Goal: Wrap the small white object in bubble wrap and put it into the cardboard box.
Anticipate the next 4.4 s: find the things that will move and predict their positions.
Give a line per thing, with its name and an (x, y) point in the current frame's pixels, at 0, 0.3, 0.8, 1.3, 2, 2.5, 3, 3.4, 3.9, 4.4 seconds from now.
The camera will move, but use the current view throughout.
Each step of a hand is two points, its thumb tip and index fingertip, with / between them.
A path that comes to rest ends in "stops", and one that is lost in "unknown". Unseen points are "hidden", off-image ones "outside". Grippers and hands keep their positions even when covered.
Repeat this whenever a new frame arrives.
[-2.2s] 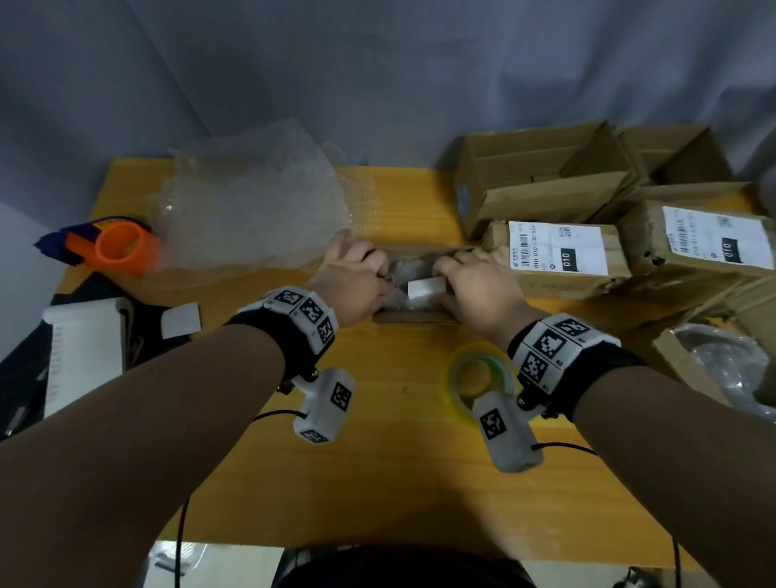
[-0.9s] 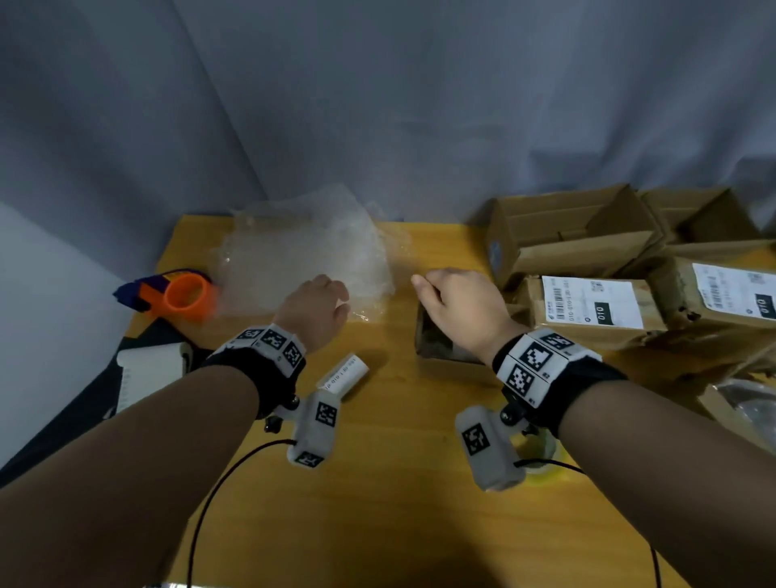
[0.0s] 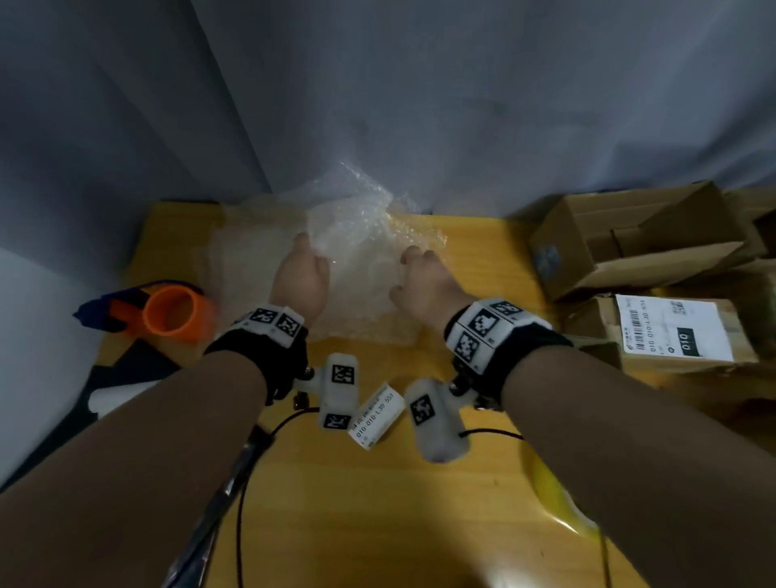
bubble wrap sheet: (382, 269) (370, 269) (405, 260) (406, 274) (410, 279) (403, 286) (545, 272) (745, 298) outside (747, 309)
stack of bubble wrap sheets: (318, 255) (312, 253) (320, 242) (330, 236) (346, 257) (318, 260) (356, 304) outside stops
left hand: (316, 253)/(310, 237) (305, 261)/(295, 244) (288, 232)/(260, 199) (293, 236)/(294, 200) (311, 257)/(322, 212) (270, 244)/(268, 219) (413, 336)/(396, 277) (641, 178)/(490, 90) (718, 133)/(517, 113) (755, 206)/(696, 246)
right hand: (396, 286)/(406, 259) (392, 303)/(405, 283) (457, 238)/(456, 220) (421, 271)/(416, 266) (411, 310)/(403, 305) (401, 311)/(403, 304) (609, 177)/(608, 139) outside outside outside

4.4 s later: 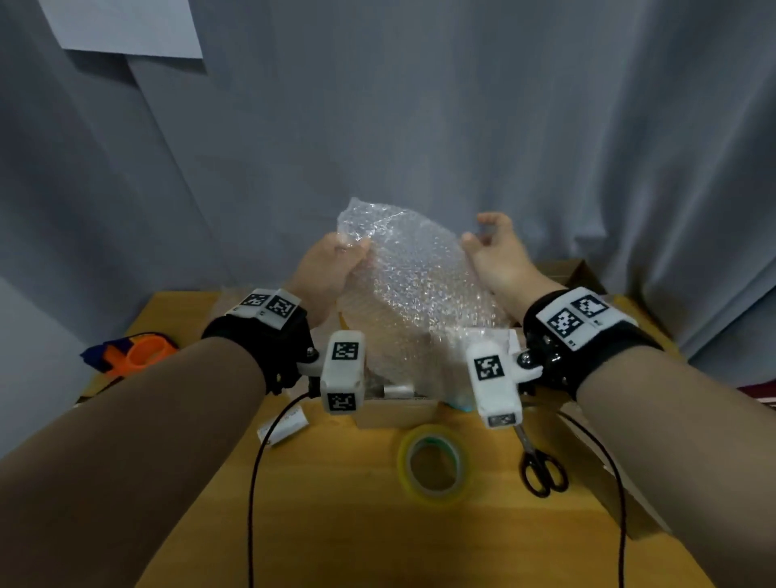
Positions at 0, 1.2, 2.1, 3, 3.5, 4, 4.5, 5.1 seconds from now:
bubble wrap sheet: (418, 291) (392, 280) (410, 284) (393, 334) (382, 346) (386, 376) (392, 379) (396, 377)
left hand: (371, 237)/(371, 258) (367, 261)/(366, 274) (427, 306)/(422, 305) (376, 326)/(378, 330) (356, 345)/(361, 338) (354, 380)/(364, 383) (375, 372)/(386, 373) (392, 398)/(397, 377)
right hand: (465, 228)/(472, 215) (423, 239)/(431, 242) (428, 265)/(424, 260) (412, 327)/(409, 324) (409, 349)/(408, 344) (423, 387)/(421, 390) (407, 375)/(411, 375) (413, 399)/(421, 404)

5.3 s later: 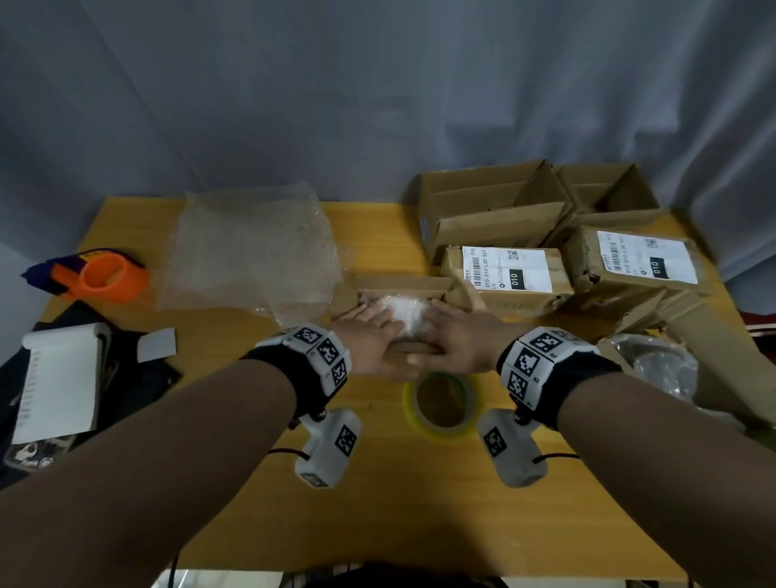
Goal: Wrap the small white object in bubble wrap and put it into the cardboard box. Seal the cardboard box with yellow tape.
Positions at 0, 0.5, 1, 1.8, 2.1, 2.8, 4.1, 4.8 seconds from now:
small cardboard box: (401, 321) (394, 317) (388, 323) (385, 327) (383, 328) (388, 327) (386, 334) (380, 343)
bubble wrap sheet: (404, 314) (388, 313) (388, 313) (388, 313) hidden hidden hidden hidden
yellow tape roll: (441, 400) (441, 400) (441, 400) (441, 400) (441, 400) (441, 400) (468, 386) (420, 281)
left hand: (414, 374)/(403, 320) (392, 351)/(375, 309) (382, 350)/(375, 328) (352, 316)/(347, 300) (351, 321)/(369, 269) (362, 353)/(374, 305) (372, 356)/(382, 308) (394, 241)/(400, 257)
right hand: (409, 357)/(406, 338) (412, 336)/(416, 296) (403, 344)/(399, 318) (423, 317)/(423, 270) (420, 317)/(418, 292) (422, 346)/(410, 307) (461, 357)/(462, 334) (436, 282)/(443, 250)

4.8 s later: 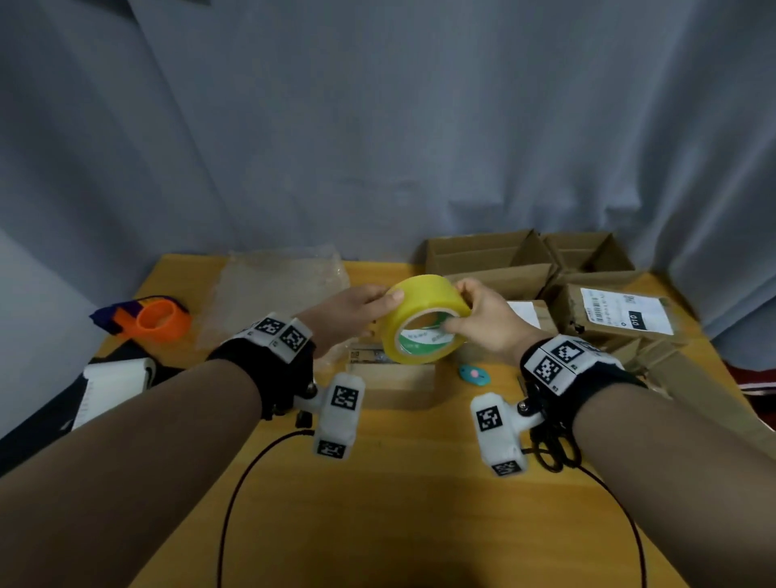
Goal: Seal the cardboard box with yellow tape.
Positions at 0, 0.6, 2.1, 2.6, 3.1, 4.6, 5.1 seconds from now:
yellow tape roll: (423, 319) (439, 278) (438, 281) (400, 321) (428, 352) (400, 348) (398, 351)
left hand: (403, 288)/(408, 303) (429, 283)/(406, 272) (387, 295)/(390, 303) (357, 309)/(364, 322) (341, 349)/(355, 360) (343, 360)/(337, 361) (347, 363)/(336, 371)
right hand: (438, 324)/(444, 299) (457, 282)/(442, 291) (431, 299)/(456, 272) (383, 293)/(422, 313) (390, 318)/(430, 325) (360, 335)/(375, 328) (352, 333)/(369, 327)

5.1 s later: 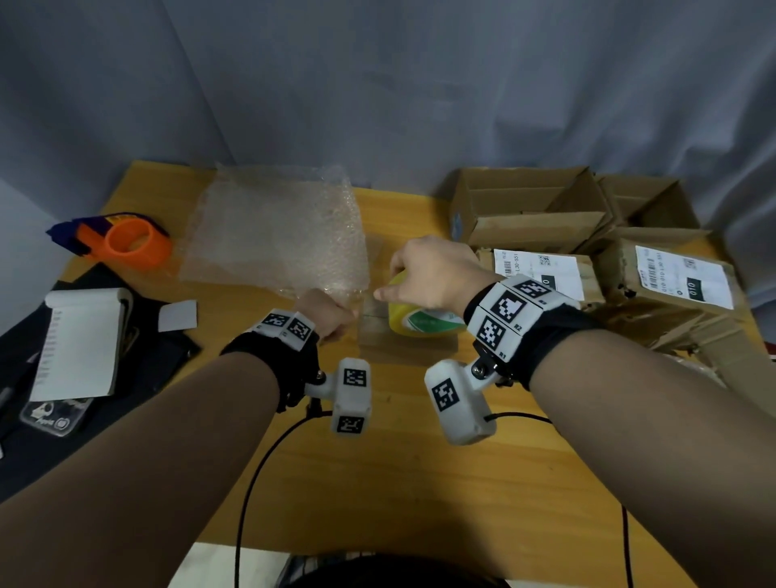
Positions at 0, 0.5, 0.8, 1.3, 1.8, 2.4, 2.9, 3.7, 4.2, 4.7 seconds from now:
small cardboard box: (404, 333) (404, 333) (409, 334) (409, 324) (411, 325) (417, 328) (414, 329) (409, 263) stops
yellow tape roll: (424, 308) (424, 309) (425, 308) (478, 324) (490, 342) (482, 342) (483, 355) (434, 351) (438, 368) (427, 360)
left hand: (357, 312)/(345, 322) (363, 304)/(367, 302) (395, 361)/(380, 282) (389, 355)/(383, 285) (386, 354)/(383, 282) (432, 366)/(423, 282) (405, 359)/(404, 278) (423, 292)/(422, 255) (430, 303)/(419, 252) (425, 296)/(431, 253)
right hand: (371, 283)/(390, 276) (379, 275)/(391, 273) (385, 270)/(395, 274) (423, 288)/(468, 286) (435, 312)/(482, 301) (434, 314)/(480, 311) (434, 318)/(483, 327) (428, 321)/(431, 328) (422, 343)/(431, 350) (422, 336)/(424, 347)

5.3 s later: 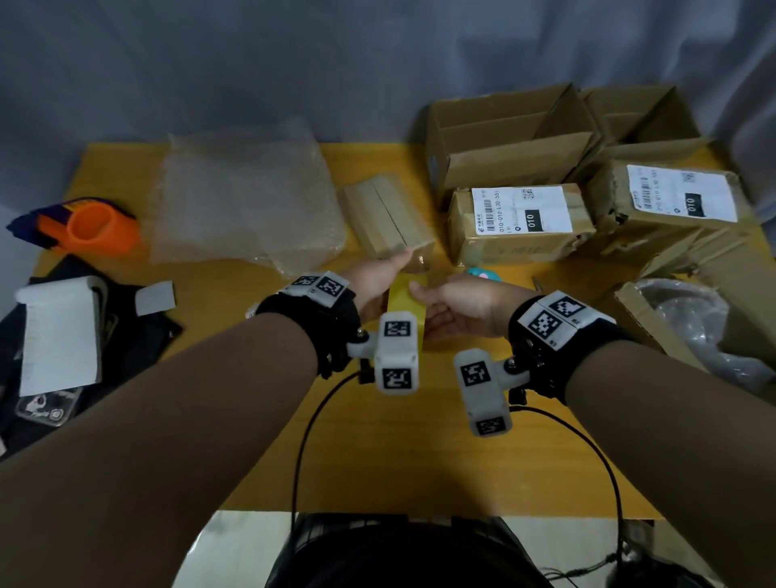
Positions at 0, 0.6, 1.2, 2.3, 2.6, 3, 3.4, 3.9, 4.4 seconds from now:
small cardboard box: (387, 221) (392, 249) (397, 215) (398, 209) (397, 218) (402, 216) (402, 216) (402, 216) (404, 199)
yellow tape roll: (406, 303) (340, 321) (340, 294) (336, 304) (343, 297) (334, 275) (334, 275) (334, 286) (334, 297)
black-handled scissors: (538, 286) (538, 286) (538, 286) (538, 286) (538, 286) (538, 286) (545, 324) (458, 279) (371, 216)
left hand: (411, 246)/(398, 275) (359, 273)/(354, 292) (349, 246)/(346, 259) (345, 249)/(335, 264) (361, 229)/(352, 233) (440, 254)/(439, 259) (449, 298)/(446, 303) (400, 237)/(398, 238) (344, 249)/(333, 264)
right hand: (405, 288)/(405, 316) (396, 281)/(392, 241) (360, 247)/(361, 199) (359, 238)/(369, 190) (416, 224)/(418, 198) (561, 288)/(566, 311) (567, 353)/(563, 336) (477, 299)/(471, 282) (351, 248)/(382, 201)

